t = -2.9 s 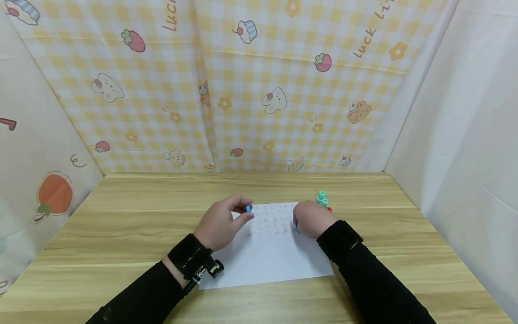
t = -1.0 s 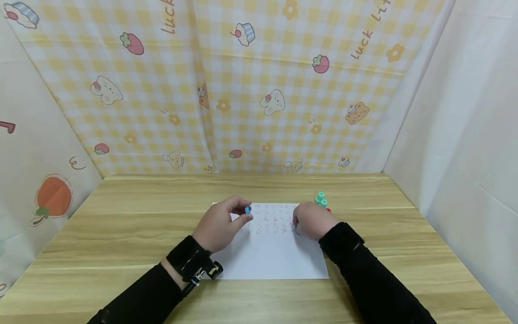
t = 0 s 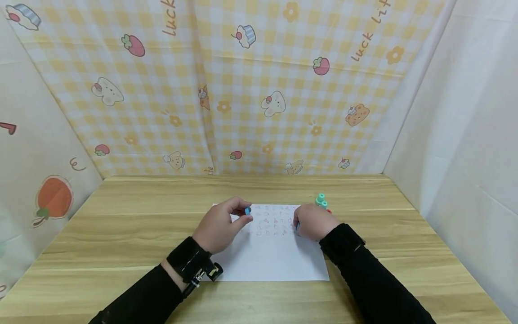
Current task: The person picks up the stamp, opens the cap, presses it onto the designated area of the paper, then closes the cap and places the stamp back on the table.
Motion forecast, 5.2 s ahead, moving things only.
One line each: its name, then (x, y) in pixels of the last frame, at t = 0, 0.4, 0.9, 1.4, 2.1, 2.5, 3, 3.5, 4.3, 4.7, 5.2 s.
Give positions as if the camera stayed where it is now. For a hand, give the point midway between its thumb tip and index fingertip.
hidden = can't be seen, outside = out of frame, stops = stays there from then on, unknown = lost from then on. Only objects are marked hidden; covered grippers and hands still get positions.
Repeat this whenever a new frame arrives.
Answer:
small blue stamp: (298, 229) (298, 230) (297, 225) (293, 208) (268, 217) (266, 219) (264, 220) (264, 222) (277, 216) (312, 211) (335, 232)
blue stamp cap: (248, 212) (248, 212) (248, 212) (250, 212) (256, 217) (257, 219) (258, 220) (258, 222) (271, 219) (308, 214) (332, 236)
left hand: (249, 215) (249, 215) (249, 215) (250, 216) (256, 221) (258, 223) (259, 224) (259, 227) (256, 217) (243, 215) (235, 216)
right hand: (298, 231) (297, 231) (296, 227) (288, 210) (266, 219) (263, 221) (260, 224) (260, 225) (270, 219) (307, 214) (330, 235)

